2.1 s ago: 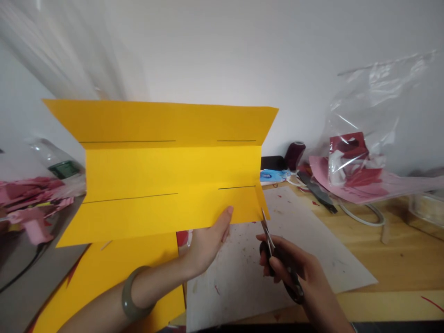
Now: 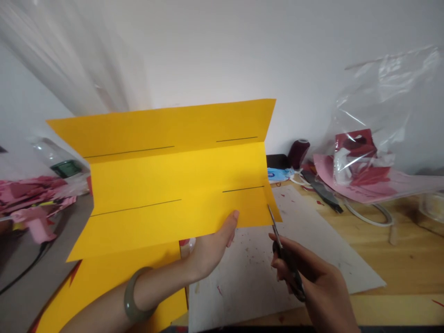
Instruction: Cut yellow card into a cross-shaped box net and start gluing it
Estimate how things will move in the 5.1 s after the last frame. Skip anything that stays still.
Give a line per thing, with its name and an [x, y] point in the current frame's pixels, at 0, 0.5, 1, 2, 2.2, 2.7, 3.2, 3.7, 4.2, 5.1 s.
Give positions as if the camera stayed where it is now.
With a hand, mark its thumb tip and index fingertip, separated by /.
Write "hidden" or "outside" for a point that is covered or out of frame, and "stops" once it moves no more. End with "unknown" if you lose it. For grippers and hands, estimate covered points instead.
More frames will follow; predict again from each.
creased yellow card with black lines: [177, 174] [183, 177] [199, 184] [190, 189] [190, 190] [195, 190] [197, 193] [199, 194] [200, 195] [205, 194]
black-handled scissors: [284, 253] [285, 252] [288, 252] [284, 252] [288, 255] [289, 254] [293, 261] [295, 263] stops
left hand: [232, 211]/[224, 245] [239, 214]/[226, 248] [240, 218]/[228, 257] [238, 223]/[229, 262] [238, 223]/[229, 264] [239, 224]/[231, 264] [242, 228]/[232, 271] [243, 229]/[233, 271] [244, 230]/[234, 271] [239, 232]/[236, 268]
right hand: [270, 253]/[268, 236] [272, 253]/[269, 235] [274, 248]/[279, 238] [271, 245]/[292, 258] [273, 245]/[294, 257] [272, 244]/[294, 256] [271, 247]/[295, 259] [273, 246]/[297, 260] [276, 247]/[296, 261] [274, 256]/[297, 261]

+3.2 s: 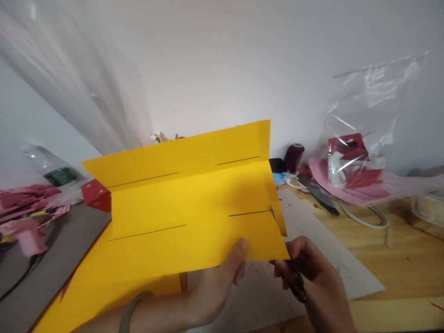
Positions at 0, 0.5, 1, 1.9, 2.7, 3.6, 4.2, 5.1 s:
creased yellow card with black lines: [194, 201] [196, 201] [197, 202] [202, 201] [226, 189] [229, 177] [221, 171] [230, 164]
black-handled scissors: [291, 268] [293, 270] [293, 272] [295, 271] [304, 238] [295, 247] [306, 235] [285, 274]
small yellow card strip: hidden hidden hidden hidden [279, 246] [271, 260] [289, 231] [289, 231]
left hand: [240, 235]/[230, 280] [241, 236]/[231, 281] [241, 237]/[232, 281] [237, 240]/[234, 277] [234, 232]/[231, 226] [216, 207]/[227, 197] [208, 199]/[220, 190] [225, 197]/[219, 180]
right hand: [268, 255]/[293, 266] [270, 254]/[295, 267] [273, 255]/[294, 268] [272, 264]/[296, 268] [280, 236]/[290, 224] [274, 244]/[283, 236] [292, 237]/[298, 224] [280, 287]/[274, 271]

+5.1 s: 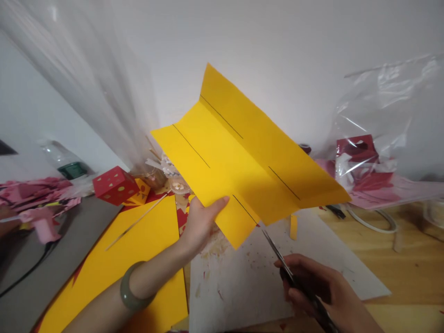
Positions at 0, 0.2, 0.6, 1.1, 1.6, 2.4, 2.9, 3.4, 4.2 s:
creased yellow card with black lines: [236, 162] [243, 164] [248, 180] [256, 181] [291, 170] [285, 156] [279, 156] [287, 158] [285, 158]
black-handled scissors: [288, 272] [307, 263] [363, 229] [345, 224] [336, 214] [325, 238] [304, 282] [300, 277] [296, 277]
left hand: [230, 194]/[224, 178] [230, 195]/[228, 182] [229, 199]/[229, 189] [229, 203]/[230, 190] [235, 217]/[229, 206] [245, 213]/[230, 189] [245, 214]/[228, 187] [246, 217]/[231, 189] [245, 217]/[231, 190]
right hand: [282, 284]/[277, 269] [296, 266]/[297, 252] [322, 223]/[335, 214] [313, 227]/[312, 209] [311, 206]/[317, 202] [300, 234]/[299, 224] [292, 296]/[282, 278] [292, 290]/[286, 284] [288, 290]/[282, 283]

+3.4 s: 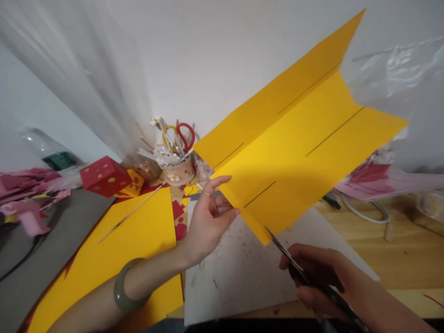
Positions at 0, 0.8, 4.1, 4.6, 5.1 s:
creased yellow card with black lines: [290, 146] [289, 145] [302, 151] [296, 152] [302, 149]
left hand: [244, 209]/[229, 180] [243, 209]/[228, 181] [249, 223]/[235, 188] [251, 226]/[235, 188] [251, 227]/[236, 189]

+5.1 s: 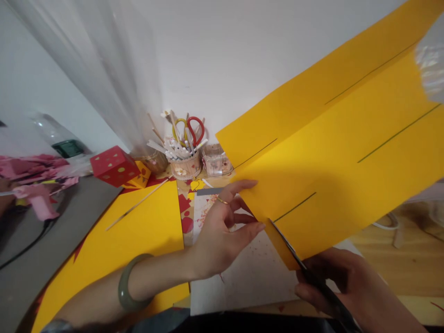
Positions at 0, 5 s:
right hand: [289, 278]/[303, 286] [283, 276]/[276, 251]

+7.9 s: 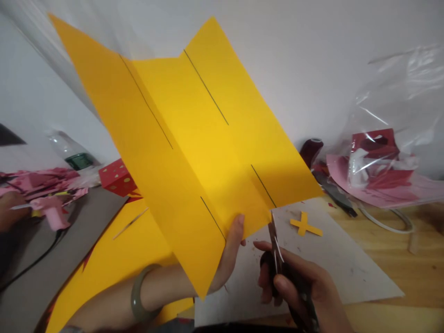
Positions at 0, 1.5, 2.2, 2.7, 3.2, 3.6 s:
creased yellow card with black lines: [201, 148] [208, 158] [245, 167] [266, 180] [257, 158] [260, 159]
black-handled scissors: [277, 261] [305, 237] [316, 229] [340, 250] [316, 267] [296, 281]
left hand: [240, 213]/[241, 244] [250, 226]/[243, 256] [268, 238]/[266, 222] [245, 198]/[244, 184] [237, 190]/[236, 171] [240, 194]/[241, 177]
right hand: [269, 269]/[253, 247] [275, 217]/[284, 224] [284, 216]/[295, 219] [312, 239]/[320, 233] unknown

